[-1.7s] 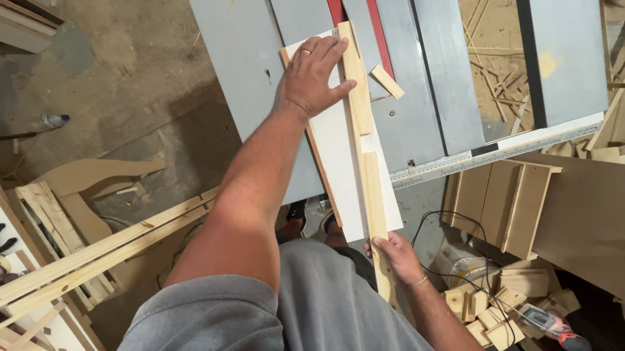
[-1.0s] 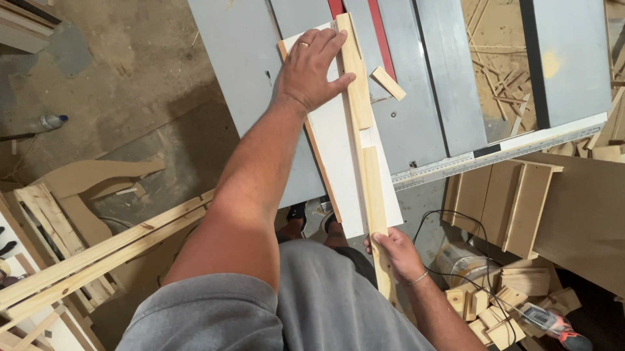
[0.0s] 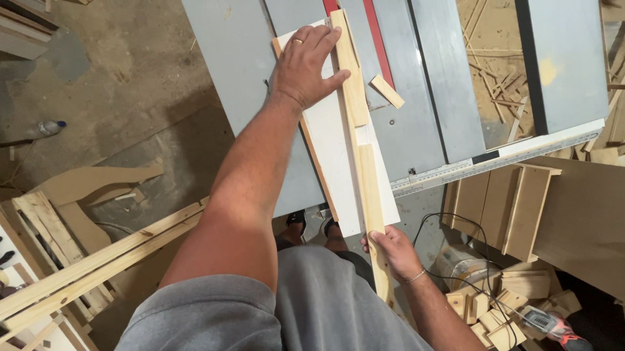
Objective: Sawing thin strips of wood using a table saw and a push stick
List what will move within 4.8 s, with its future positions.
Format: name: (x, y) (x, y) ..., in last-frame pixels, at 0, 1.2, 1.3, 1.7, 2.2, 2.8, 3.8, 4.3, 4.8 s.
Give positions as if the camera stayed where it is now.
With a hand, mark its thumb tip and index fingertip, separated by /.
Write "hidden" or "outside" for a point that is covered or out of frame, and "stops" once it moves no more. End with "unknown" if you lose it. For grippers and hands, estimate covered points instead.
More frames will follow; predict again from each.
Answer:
white board jig with a wooden edge: (335, 130) (332, 119) (332, 117) (330, 112) (327, 105) (326, 106) (351, 157) (356, 165) (360, 173)
notched pine strip: (365, 148) (362, 138) (362, 136) (360, 131) (358, 123) (357, 141) (510, 135) (511, 69) (495, 83)
left hand: (346, 73)/(337, 30) (342, 60)/(334, 16) (342, 59)/(334, 15) (340, 52)/(331, 7) (339, 44)/(329, 1) (321, 31)/(313, 25) (333, 110)/(315, 80) (342, 191)/(331, 158) (343, 197)/(333, 164)
right hand: (372, 233)/(369, 238) (369, 223)/(365, 229) (369, 222)/(366, 228) (368, 217)/(365, 224) (365, 211)/(359, 219) (370, 222)/(366, 227) (437, 289)/(446, 277) (486, 226)/(510, 239) (483, 244)/(501, 236)

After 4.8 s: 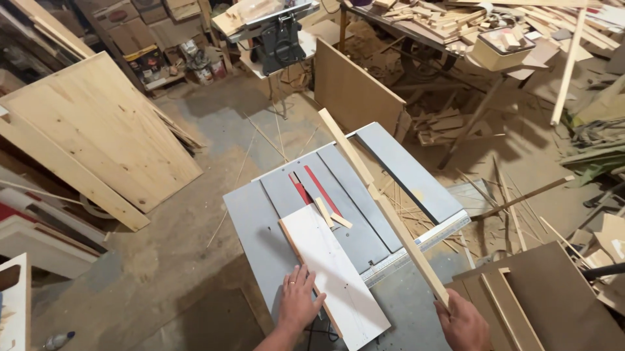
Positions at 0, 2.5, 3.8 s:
notched pine strip: (383, 202) outside outside
left hand: (325, 294)/(313, 272) outside outside
right hand: (436, 305)/(445, 295) outside outside

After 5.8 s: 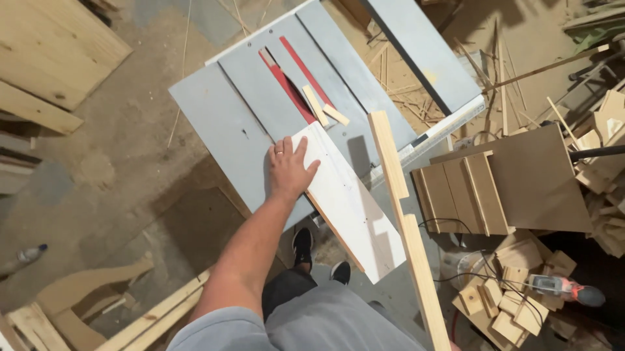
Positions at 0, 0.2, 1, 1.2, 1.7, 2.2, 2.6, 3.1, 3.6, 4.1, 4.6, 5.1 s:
white board jig with a wooden edge: (344, 201) (350, 214) (358, 217) (358, 217) (355, 215) (354, 214) (354, 213) (354, 212) (356, 216) (351, 211) (346, 206) (342, 200)
notched pine strip: hidden (400, 226) (388, 230) (387, 230) (387, 229) (386, 230) (386, 229) (386, 229) (386, 229) (380, 224) (374, 219) (370, 213)
left hand: (318, 163)/(303, 140) (327, 175)/(314, 153) (361, 177)/(343, 148) (361, 178)/(341, 148) (358, 176)/(340, 148) (356, 176)/(339, 149) (356, 175)/(339, 148) (357, 175)/(340, 149) (349, 172)/(330, 145) (342, 169)/(325, 144) (342, 165)/(326, 140) (338, 159)/(323, 135)

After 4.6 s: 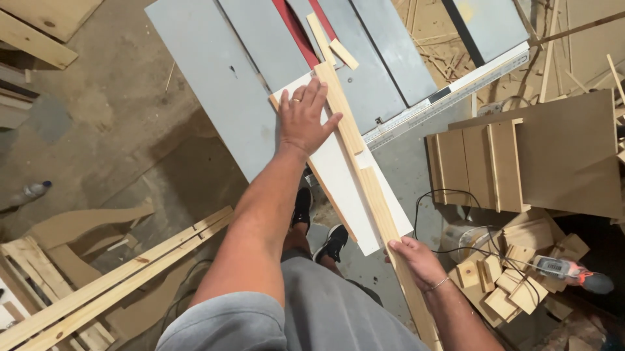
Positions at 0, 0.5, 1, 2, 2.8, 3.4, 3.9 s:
white board jig with a wooden edge: (339, 163) (335, 155) (333, 151) (327, 141) (326, 139) stops
notched pine strip: (370, 179) (366, 173) (364, 167) (359, 160) (357, 157) stops
left hand: (339, 115)/(323, 84) (335, 108)/(320, 78) (332, 104)/(316, 74) (327, 98)/(311, 67) (326, 94)/(309, 62) (324, 89)/(308, 60) (323, 88)/(307, 58)
right hand: (390, 243)/(390, 253) (386, 235)/(385, 247) (383, 231)/(384, 240) (378, 224)/(380, 231) (377, 221)/(378, 228) stops

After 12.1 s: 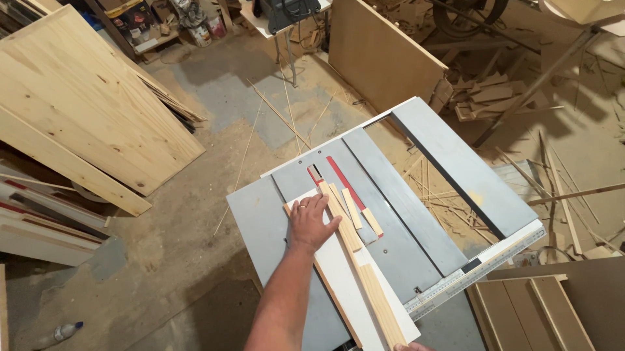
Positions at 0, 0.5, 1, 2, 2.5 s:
white board jig with a wooden edge: (347, 275) (347, 273) (344, 267) (348, 265) (334, 262)
left hand: (339, 218)/(326, 196) (339, 216)/(326, 195) (337, 211)/(325, 191) (315, 207)/(309, 198) (307, 229)/(295, 217)

